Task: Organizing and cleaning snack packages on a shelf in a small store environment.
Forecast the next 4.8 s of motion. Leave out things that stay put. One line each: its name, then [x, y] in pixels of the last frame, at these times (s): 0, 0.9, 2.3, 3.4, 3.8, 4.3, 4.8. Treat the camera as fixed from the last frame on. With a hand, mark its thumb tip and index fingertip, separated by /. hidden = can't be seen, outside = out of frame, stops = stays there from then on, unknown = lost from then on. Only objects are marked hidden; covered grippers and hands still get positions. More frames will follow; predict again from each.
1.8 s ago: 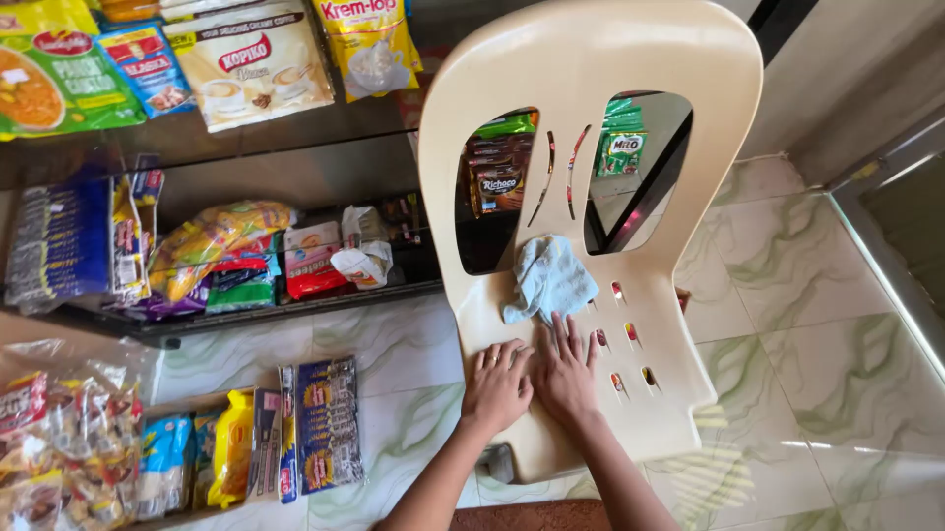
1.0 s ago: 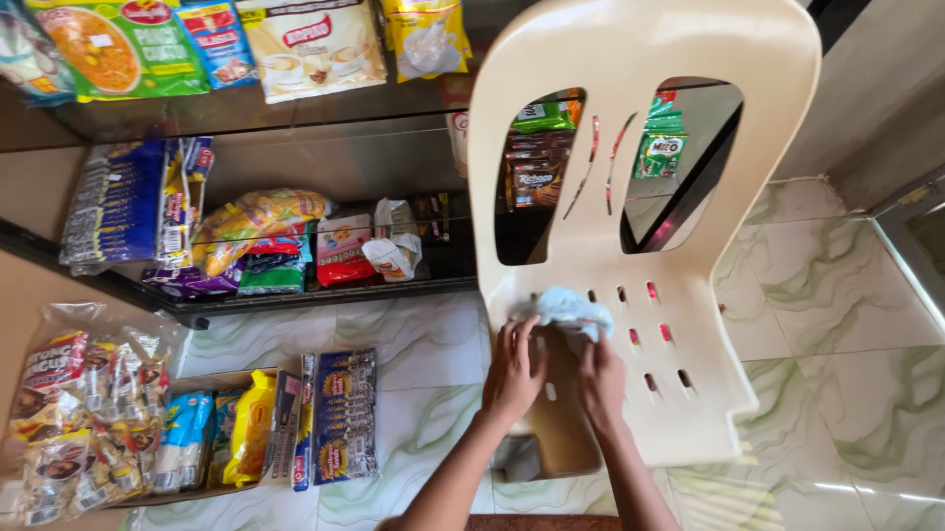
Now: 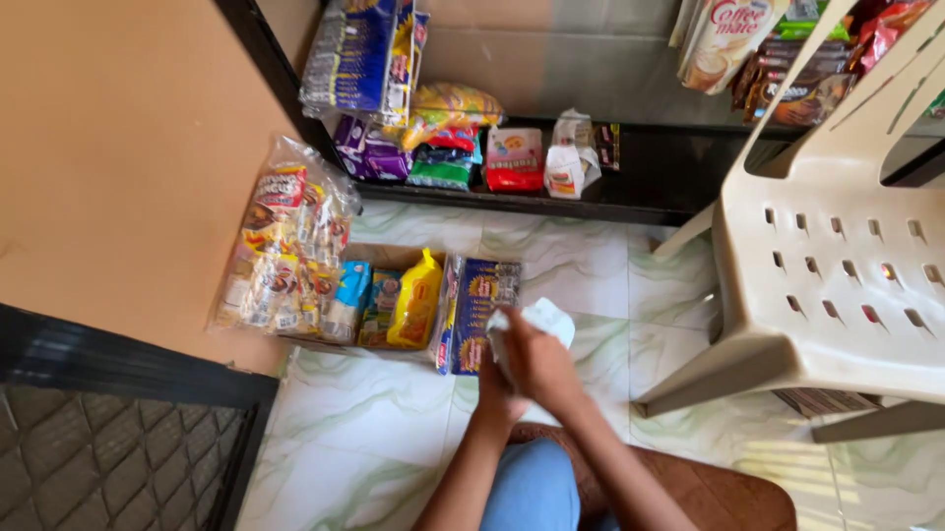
light blue cleaning cloth: [534, 327] [573, 368] [498, 335] [502, 270] [512, 320] [499, 266] [530, 322]
blue sunflower seed multipack: [477, 313] [477, 313] [499, 291] [498, 298] stops
left hand: [519, 372]/[514, 346] [553, 385]/[559, 340] [505, 400]/[498, 371] [496, 392]/[496, 348] [495, 394]/[497, 358] [494, 391]/[499, 345] [491, 388]/[496, 350]
right hand: [507, 333]/[506, 304] [587, 360]/[569, 359] [507, 363]/[487, 338] [494, 291]/[490, 270] [521, 340]/[504, 323] [493, 295]/[491, 276] [533, 353]/[522, 328]

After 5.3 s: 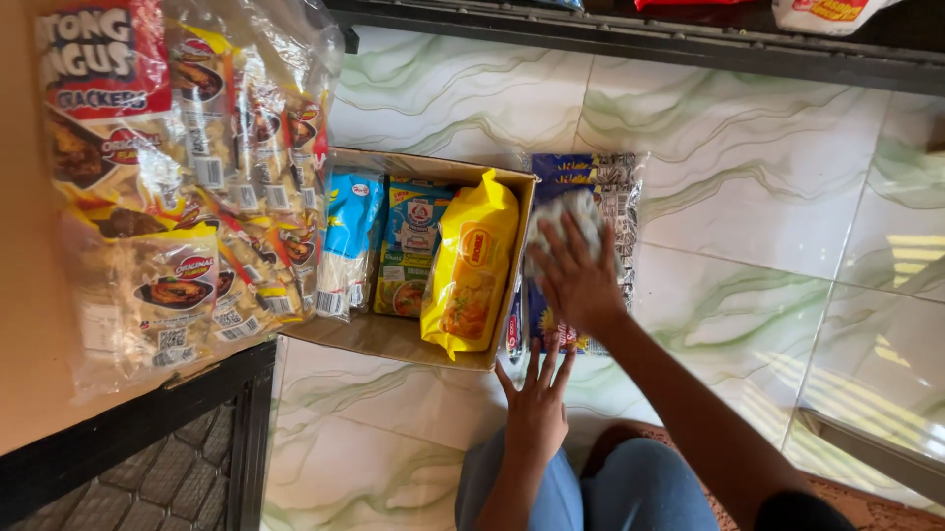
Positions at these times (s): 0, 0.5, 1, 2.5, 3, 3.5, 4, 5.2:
light blue cleaning cloth: [567, 229] [595, 208] [649, 336] [642, 347] [724, 239] [589, 302] [696, 160] [619, 296]
blue sunflower seed multipack: [579, 254] [580, 258] [577, 245] [577, 245] [644, 302] [647, 283] [644, 304] [658, 293]
left hand: [558, 398]/[572, 347] [554, 396]/[567, 345] [546, 370]/[530, 345] [571, 378]/[550, 333] [583, 383]/[555, 320] [575, 391]/[565, 351] [596, 391]/[579, 335] [585, 399]/[582, 353]
right hand: [542, 280]/[534, 246] [574, 252]/[572, 219] [660, 361]/[655, 332] [640, 398]/[631, 368] [693, 259]/[708, 216] [552, 342]/[547, 304] [679, 193]/[675, 175] [616, 330]/[605, 313]

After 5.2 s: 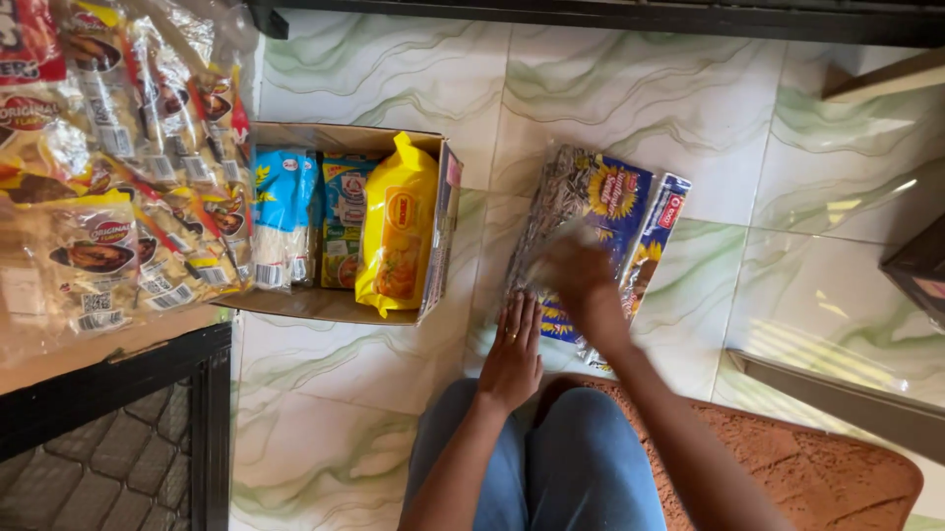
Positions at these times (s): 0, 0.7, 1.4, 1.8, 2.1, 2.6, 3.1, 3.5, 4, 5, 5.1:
light blue cleaning cloth: [561, 254] [597, 147] [602, 240] [690, 191] [554, 315] [628, 301] [675, 290] [532, 252] [606, 117] [834, 153] [834, 153]
blue sunflower seed multipack: [602, 251] [590, 269] [591, 256] [591, 256] [611, 254] [611, 249] [574, 203] [579, 191] [570, 211] [582, 196] [585, 191]
left hand: [541, 358]/[536, 314] [537, 362]/[528, 305] [524, 352]/[525, 304] [533, 347]/[529, 298] [522, 291]/[502, 267] [547, 275]/[541, 260] [573, 319]/[573, 287] [530, 298]/[520, 286] [534, 297]/[528, 295] [570, 312]/[527, 275] [570, 308]/[539, 276]
right hand: [561, 287]/[549, 271] [608, 151]/[601, 133] [578, 262]/[577, 228] [673, 228]/[678, 206] [573, 353]/[544, 322] [621, 321]/[621, 294] [682, 298]/[691, 295] [538, 293]/[522, 270] [564, 163]/[569, 131] [690, 241]/[711, 228] [679, 238]/[701, 220]

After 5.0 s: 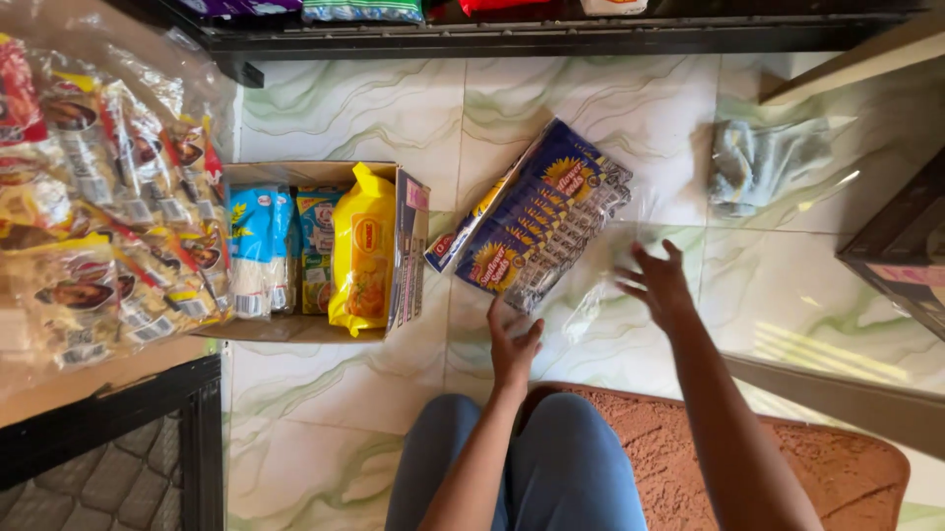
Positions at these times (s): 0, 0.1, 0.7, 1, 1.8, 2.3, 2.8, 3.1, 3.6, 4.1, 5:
blue sunflower seed multipack: [534, 218] [535, 212] [569, 300] [542, 298] [554, 278] [550, 276] [557, 266] [558, 274] [567, 293] [562, 303] [561, 307]
left hand: [541, 326]/[499, 296] [540, 322]/[510, 296] [470, 328]/[445, 296] [455, 291]/[449, 270] [434, 268]/[441, 256] [447, 269]/[450, 263] [449, 283]/[453, 281] [463, 303]/[466, 296] [479, 329]/[491, 318] [479, 322]/[470, 329] [470, 317]/[459, 301]
right hand: [645, 250]/[665, 236] [634, 247]/[653, 230] [609, 211]/[603, 202] [582, 230]/[571, 201] [548, 279]/[537, 252] [581, 180]/[583, 131] [600, 184]/[605, 174] [616, 190]/[621, 185] [638, 222]/[634, 230] [619, 237]/[621, 243] [622, 214]/[627, 217]

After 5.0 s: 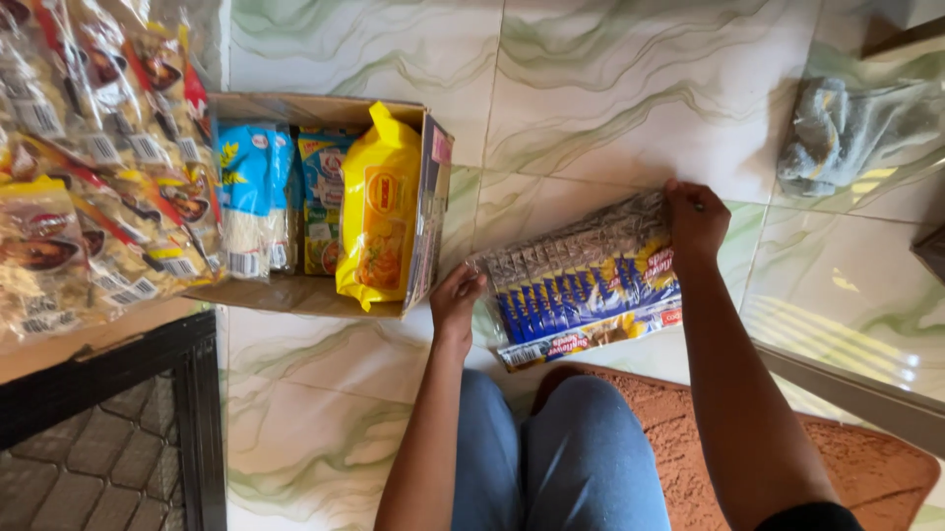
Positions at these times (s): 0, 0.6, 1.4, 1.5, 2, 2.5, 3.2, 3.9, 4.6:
blue sunflower seed multipack: [585, 280] [602, 272] [602, 263] [603, 258] [602, 263] [616, 260] [601, 238] [521, 288] [602, 446]
left hand: [481, 281]/[470, 262] [516, 296]/[480, 261] [566, 300]/[543, 253] [569, 300]/[545, 248] [563, 309]/[540, 255] [566, 223]/[553, 190] [583, 262]/[566, 204] [651, 442]/[608, 350] [255, 330]/outside
right hand: [670, 181]/[675, 185] [678, 170]/[698, 163] [563, 249]/[561, 209] [583, 233]/[586, 192] [645, 188]/[672, 150] [689, 329]/[704, 303] [613, 285]/[653, 253] [632, 284]/[604, 264] [773, 365]/[709, 272]

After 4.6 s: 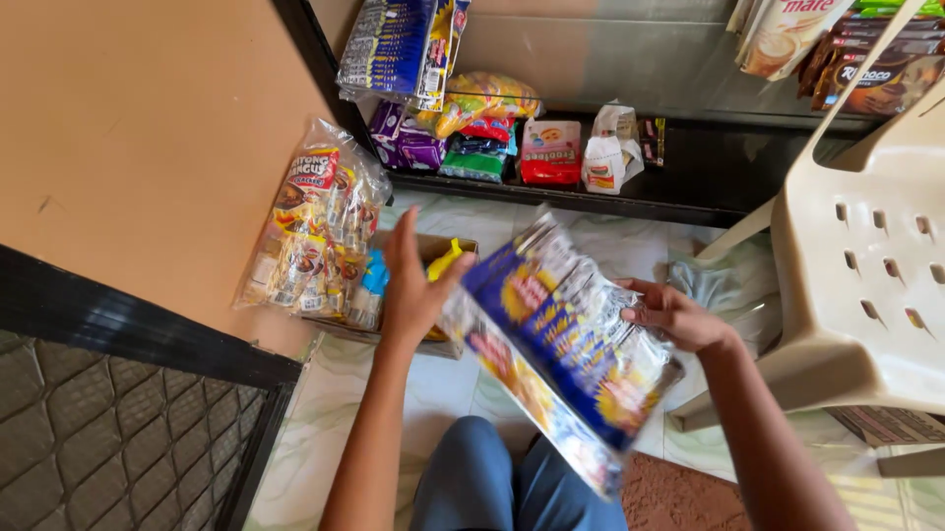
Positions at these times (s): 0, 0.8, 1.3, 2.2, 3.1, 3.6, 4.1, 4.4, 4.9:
blue sunflower seed multipack: [561, 347] [531, 348] [567, 347] [537, 140] [452, 84] [455, 91] [449, 85] [458, 91] [466, 93]
left hand: [453, 255]/[402, 216] [468, 314]/[470, 304] [481, 357]/[496, 339] [454, 193]/[458, 187] [422, 125]/[416, 156] [431, 127]/[439, 134] [410, 129]/[417, 134] [416, 133]/[425, 140] [452, 239]/[451, 236]
right hand: [624, 313]/[601, 290] [694, 294]/[700, 274] [608, 354]/[578, 342] [557, 153]/[555, 136] [470, 121]/[492, 103] [466, 132]/[474, 119] [464, 133]/[469, 119] [468, 137]/[472, 124] [505, 193]/[528, 170]

